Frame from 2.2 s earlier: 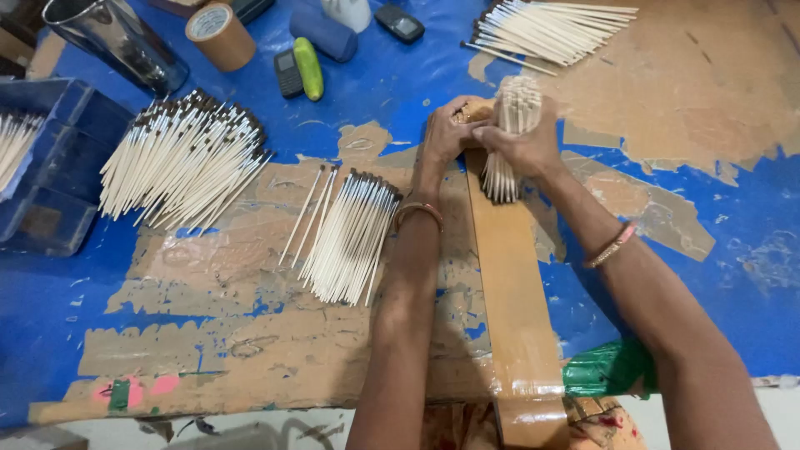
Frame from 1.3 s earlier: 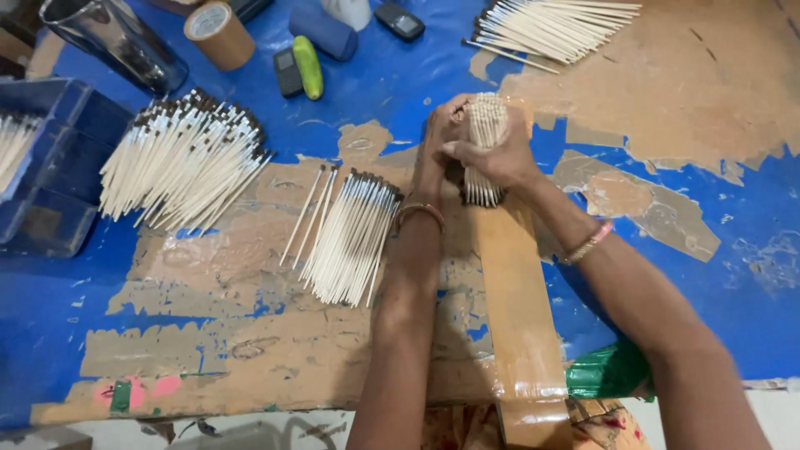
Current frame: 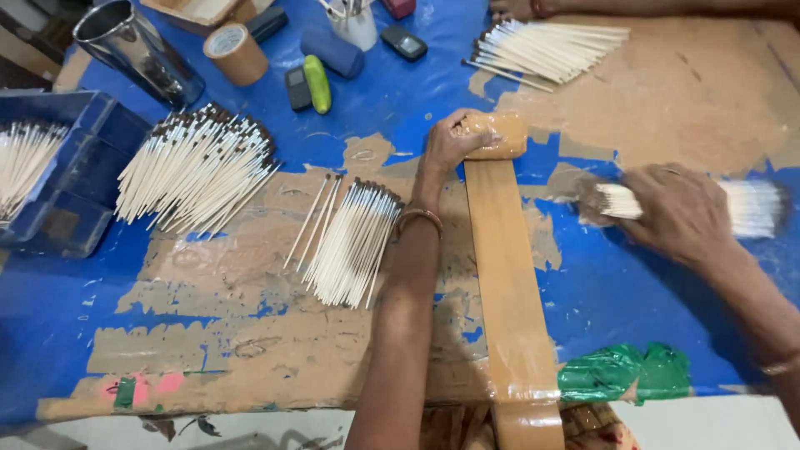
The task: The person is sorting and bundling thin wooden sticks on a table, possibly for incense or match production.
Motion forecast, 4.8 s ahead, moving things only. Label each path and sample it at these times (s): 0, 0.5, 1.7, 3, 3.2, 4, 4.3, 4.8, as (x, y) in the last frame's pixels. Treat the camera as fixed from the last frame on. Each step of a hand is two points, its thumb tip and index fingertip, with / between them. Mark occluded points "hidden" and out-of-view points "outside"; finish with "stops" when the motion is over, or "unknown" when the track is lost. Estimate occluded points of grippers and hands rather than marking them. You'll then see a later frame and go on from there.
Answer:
brown packing tape roll with pulled-out strip: (492, 135) (488, 132) (493, 130) (493, 135) (483, 133) (494, 134) (509, 133) (494, 133)
bundle of thin dark-tipped wooden sticks: (688, 206) (714, 215) stops
bundle of thin dark-tipped wooden sticks: (352, 241) (342, 233) (363, 193) (582, 297) (520, 158) (509, 237) (482, 167) (569, 306)
right hand: (604, 214)/(621, 188) (388, 245)/(358, 199) (355, 207)/(339, 183) (541, 308)/(554, 296) (484, 144)/(504, 142) (481, 234)/(491, 229) (440, 159)/(462, 151) (538, 319)/(554, 311)

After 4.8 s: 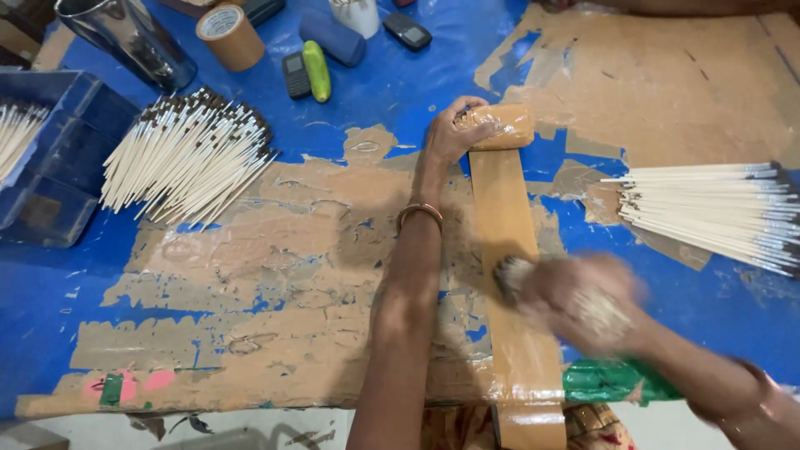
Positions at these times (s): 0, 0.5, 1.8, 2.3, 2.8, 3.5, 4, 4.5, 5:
bundle of thin dark-tipped wooden sticks: (569, 300) (528, 171) (553, 297) (540, 179) (510, 204) (613, 389) (513, 149) (589, 379) (477, 156)
left hand: (498, 126)/(485, 106) (492, 130)/(483, 108) (498, 127)/(482, 107) (495, 133)/(482, 112) (494, 129)/(483, 114) (499, 123)/(485, 106) (492, 132)/(479, 115) (498, 125)/(484, 106) (469, 118)/(474, 109)
right hand: (538, 313)/(554, 305) (484, 174)/(503, 159) (540, 302)/(539, 295) (494, 180)/(517, 168) (477, 209)/(494, 195) (536, 388)/(530, 370) (478, 150)/(493, 138) (567, 437)/(584, 437) (438, 177)/(445, 160)

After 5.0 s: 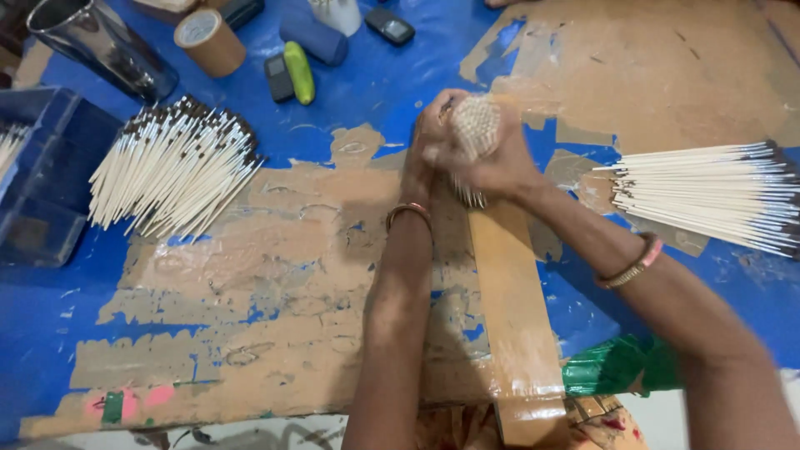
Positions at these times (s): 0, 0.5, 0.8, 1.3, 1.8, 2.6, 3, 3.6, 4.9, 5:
brown packing tape roll with pulled-out strip: (498, 108) (492, 119) (492, 120) (491, 107) (464, 112) (482, 112) (490, 112) (482, 109) (482, 118) (475, 122)
bundle of thin dark-tipped wooden sticks: (474, 148) (551, 390) (519, 196) (551, 327) (495, 118) (513, 141) (589, 377) (493, 215) (667, 89) (667, 89)
left hand: (464, 107)/(469, 97) (493, 116)/(477, 96) (490, 114)/(478, 97) (484, 109)/(473, 90) (467, 107)/(472, 92) (482, 111)/(474, 93) (488, 109)/(477, 93) (483, 105)/(469, 90) (487, 129)/(471, 94) (485, 140)/(467, 92)
right hand: (434, 170)/(440, 153) (510, 348)/(510, 332) (491, 205)/(497, 189) (516, 354)/(529, 347) (451, 129)/(471, 114) (470, 153)/(488, 138) (519, 373)/(512, 340) (472, 235)/(461, 209) (481, 78)/(486, 85) (481, 93)/(484, 102)

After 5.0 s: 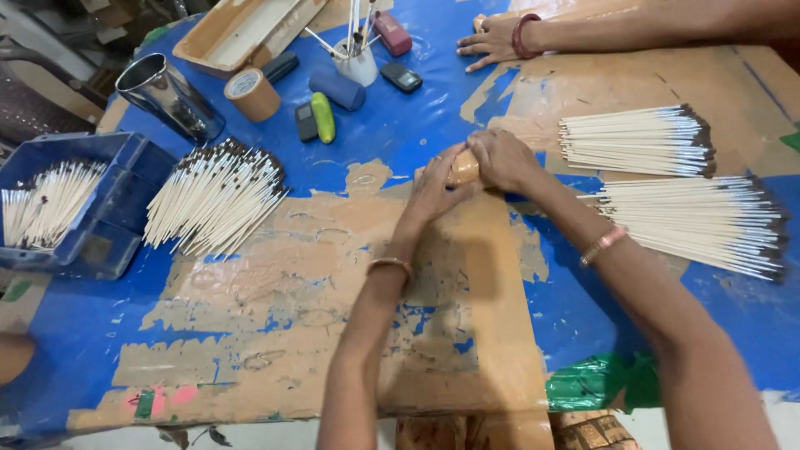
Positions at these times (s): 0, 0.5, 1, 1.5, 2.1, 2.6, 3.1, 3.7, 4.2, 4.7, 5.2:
brown packing tape roll with pulled-out strip: (468, 167) (501, 215) (507, 326) (521, 364) (461, 130) (456, 140) (458, 139) (462, 138) (457, 143) (464, 142) (457, 146)
bundle of thin dark-tipped wooden sticks: (691, 222) (691, 222) (691, 222) (691, 222) (691, 222) (659, 210) (662, 208) (626, 169) (474, 168) (519, 315) (466, 168)
left hand: (476, 182)/(458, 142) (506, 229)/(495, 199) (516, 328)/(503, 280) (523, 404)/(519, 336) (470, 156)/(458, 111) (464, 160)/(446, 128) (466, 160)/(447, 123) (468, 160)/(452, 122) (467, 162)/(452, 128) (465, 158)/(451, 124) (460, 157)/(451, 128)
right hand: (470, 143)/(475, 150) (514, 239)/(511, 224) (530, 350)/(520, 317) (519, 421)/(505, 393) (454, 80)/(436, 71) (463, 66)/(441, 58) (462, 59)/(440, 55) (468, 59)/(445, 56) (441, 135)/(459, 127) (461, 294)/(479, 288) (428, 145)/(450, 150)

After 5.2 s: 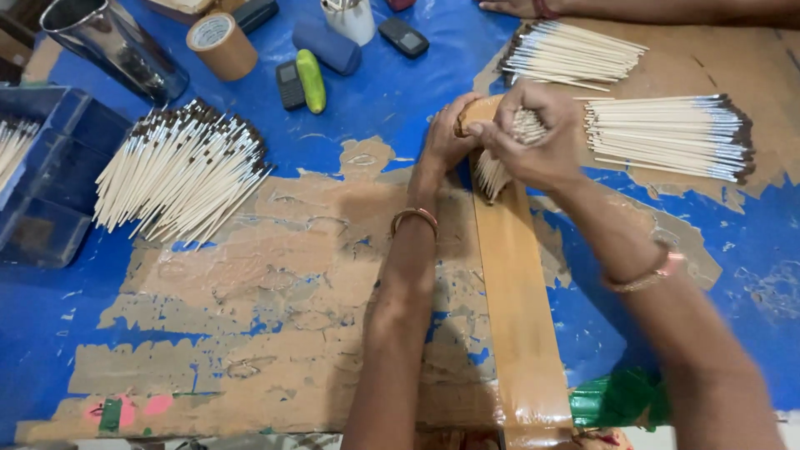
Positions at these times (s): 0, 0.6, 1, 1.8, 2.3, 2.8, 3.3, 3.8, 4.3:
bundle of thin dark-tipped wooden sticks: (510, 150) (576, 292) (520, 162) (533, 145) (585, 402) (492, 171) (624, 399) (506, 158) (546, 312)
left hand: (488, 132)/(480, 95) (496, 151)/(481, 98) (504, 148)/(481, 99) (499, 152)/(477, 102) (494, 149)/(478, 99) stops
right hand: (478, 122)/(505, 131) (541, 311)/(551, 299) (485, 140)/(512, 143) (489, 139)/(504, 138) (559, 433)/(568, 423) (462, 159)/(477, 149) (637, 406)/(616, 403) (472, 152)/(491, 145) (520, 340)/(526, 323)

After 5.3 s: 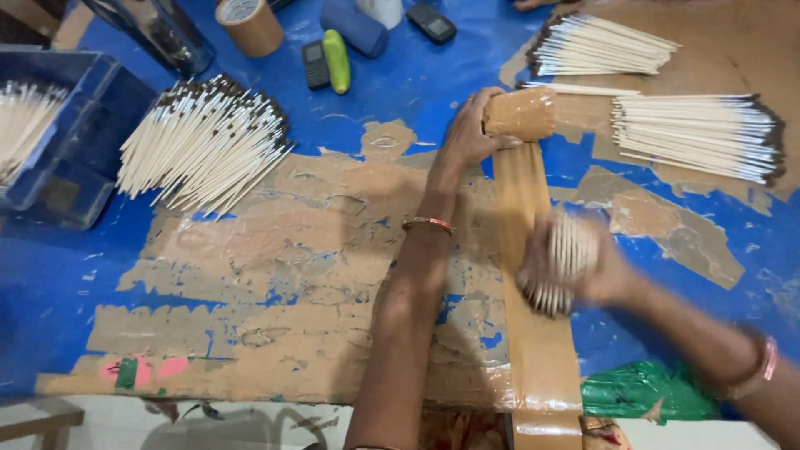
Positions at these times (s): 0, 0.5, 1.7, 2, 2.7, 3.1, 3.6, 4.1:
bundle of thin dark-tipped wooden sticks: (560, 262) (557, 289) (594, 328) (551, 135) (575, 354) (789, 258) (746, 247) (746, 247)
right hand: (548, 290)/(546, 252) (529, 312)/(542, 288) (568, 363)/(572, 359) (517, 126)/(532, 111) (544, 377)/(554, 371) (683, 269)/(715, 216) (667, 181)/(675, 93) (652, 168)/(674, 153)

